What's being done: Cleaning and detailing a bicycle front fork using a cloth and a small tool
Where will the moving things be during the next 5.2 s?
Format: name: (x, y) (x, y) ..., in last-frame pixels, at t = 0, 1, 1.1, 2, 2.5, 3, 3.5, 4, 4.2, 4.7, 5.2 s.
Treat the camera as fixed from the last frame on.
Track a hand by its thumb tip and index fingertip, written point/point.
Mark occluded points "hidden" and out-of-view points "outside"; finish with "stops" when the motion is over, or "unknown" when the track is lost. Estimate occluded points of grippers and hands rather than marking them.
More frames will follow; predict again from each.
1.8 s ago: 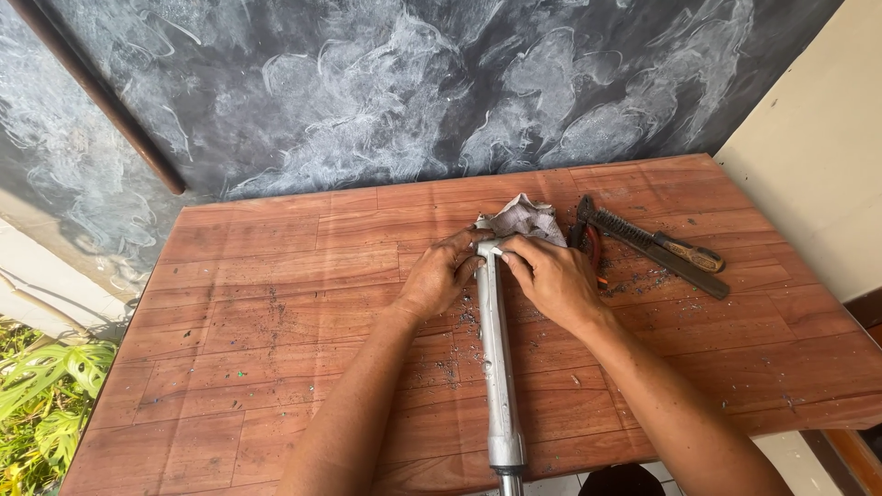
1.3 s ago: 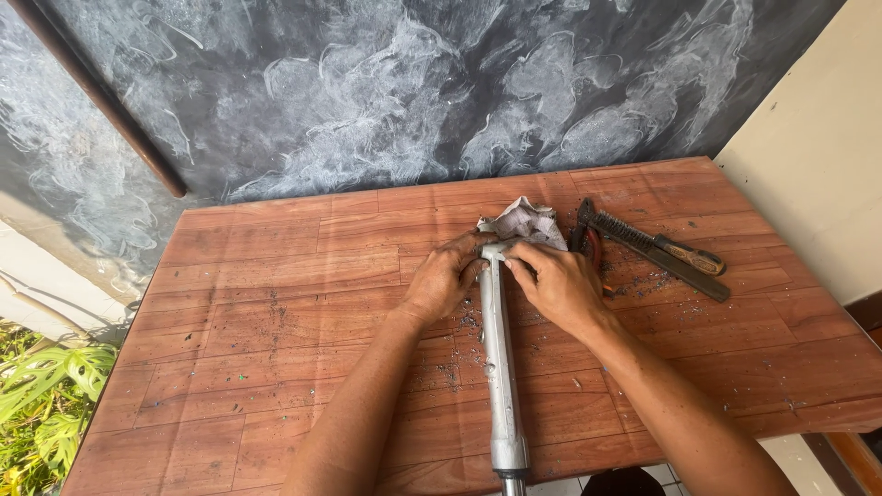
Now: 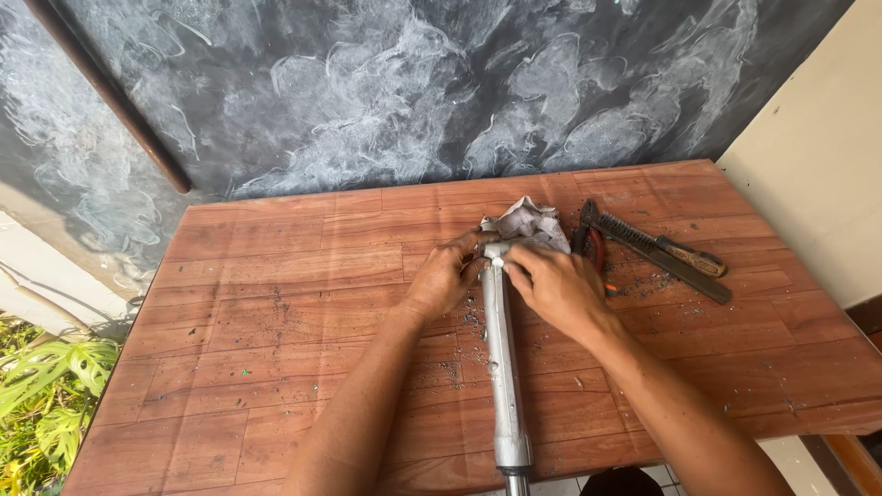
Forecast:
small orange-handled utility knife: (500, 263) (502, 277) (506, 263) (504, 277) (505, 270) (503, 271) (502, 285) (500, 273) (501, 273) (498, 282) (498, 279)
right hand: (514, 264)/(507, 264) (517, 282)/(507, 278) (520, 270)/(513, 265) (515, 289)/(512, 284) (517, 277)/(514, 275) (512, 277)/(510, 275) (512, 292)/(510, 290) (512, 279)/(510, 277) stops

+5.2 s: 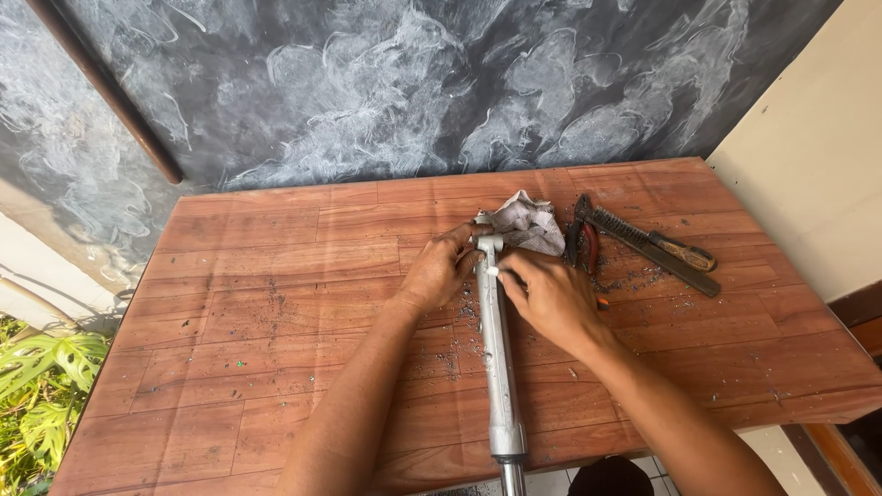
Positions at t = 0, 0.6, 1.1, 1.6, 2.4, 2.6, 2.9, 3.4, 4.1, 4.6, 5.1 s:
small orange-handled utility knife: (495, 271) (500, 275) (497, 275) (498, 270) (499, 275) (499, 281) (500, 289) (499, 284) (498, 286) (499, 284) (498, 278)

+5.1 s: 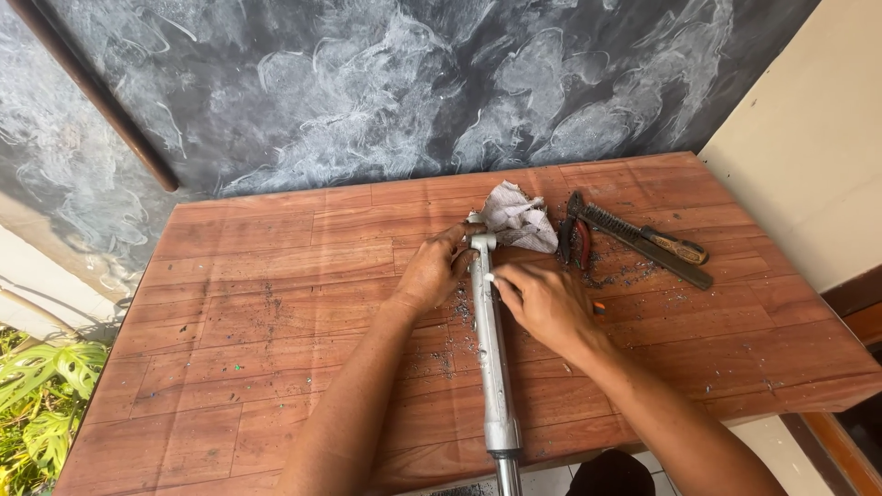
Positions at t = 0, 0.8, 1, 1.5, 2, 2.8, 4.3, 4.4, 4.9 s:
small orange-handled utility knife: (492, 277) (495, 277) (494, 279) (490, 279) (493, 298) (492, 292) (497, 301) (498, 299) (495, 292)
left hand: (474, 253)/(483, 232) (477, 250)/(482, 233) (476, 254)/(484, 233) (473, 252)/(484, 232) (475, 254)/(481, 235) (473, 254)/(482, 232) (493, 270)/(484, 234) stops
right hand: (504, 281)/(496, 276) (504, 277)/(495, 271) (505, 283)/(496, 274) (500, 283)/(493, 277) (507, 304)/(500, 303) (505, 298)/(498, 297) (507, 306)/(500, 306) (510, 305)/(501, 305) (508, 296)/(500, 300)

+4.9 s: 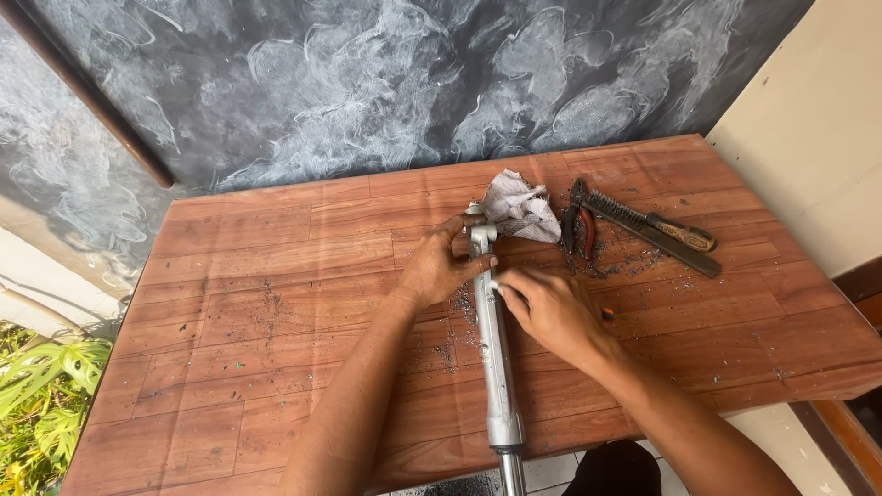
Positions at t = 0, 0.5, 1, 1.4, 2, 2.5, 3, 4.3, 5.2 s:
small orange-handled utility knife: (495, 284) (494, 284) (490, 281) (493, 295) (496, 305) (494, 291) (496, 294) (500, 305) (495, 302)
left hand: (491, 261)/(485, 222) (492, 259)/(484, 220) (491, 260)/(486, 221) (496, 259)/(486, 222) (496, 257)/(483, 219) (495, 269)/(489, 218) (499, 269)/(487, 218) (504, 280)/(491, 219) (505, 281)/(490, 219)
right hand: (508, 288)/(501, 292) (506, 287)/(501, 290) (503, 285)/(500, 289) (507, 300)/(503, 302) (511, 310)/(506, 315) (510, 295)/(502, 297) (511, 300)/(503, 298) (512, 314)/(501, 312) (510, 312)/(502, 316)

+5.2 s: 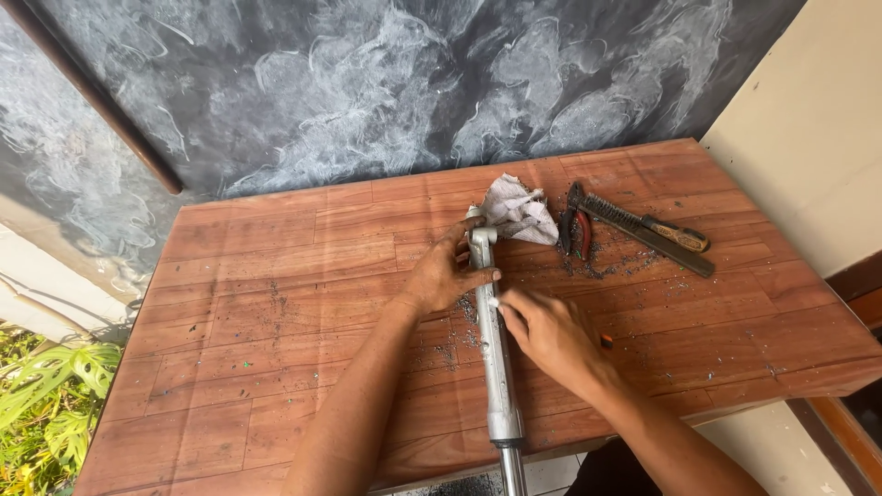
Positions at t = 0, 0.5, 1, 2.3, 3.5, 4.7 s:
small orange-handled utility knife: (495, 302) (498, 297) (513, 326) (510, 379) (509, 368) (492, 293)
left hand: (505, 281)/(490, 221) (505, 276)/(488, 217) (499, 278)/(501, 241) (490, 311)/(497, 286) (490, 280)/(494, 255) (493, 268)/(496, 248)
right hand: (509, 311)/(502, 315) (510, 306)/(506, 305) (524, 338)/(512, 333) (522, 387)/(509, 381) (514, 375)/(509, 368) (507, 297)/(499, 291)

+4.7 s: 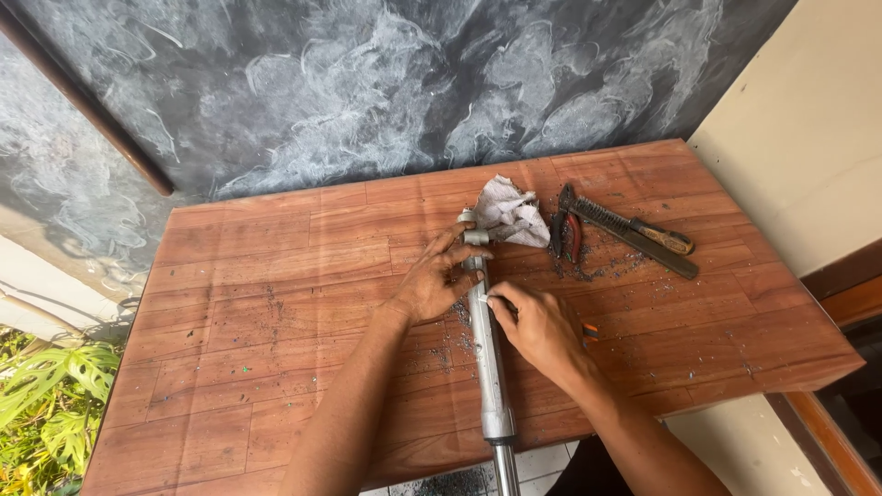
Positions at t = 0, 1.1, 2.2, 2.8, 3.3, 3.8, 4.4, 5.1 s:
small orange-handled utility knife: (487, 299) (487, 320) (484, 285) (487, 297) (488, 288) (485, 287) (490, 308) (489, 321)
left hand: (488, 273)/(491, 253) (479, 277)/(490, 258) (484, 262)/(494, 254) (484, 265)/(493, 255) (488, 264)/(496, 254) (487, 264)/(498, 253) (487, 288)/(492, 253) (491, 298)/(493, 256)
right hand: (501, 303)/(493, 296) (494, 327)/(494, 323) (495, 290)/(491, 283) (497, 304)/(492, 299) (495, 289)/(495, 286) (494, 290)/(494, 286) (501, 315)/(497, 309) (497, 327)/(496, 323)

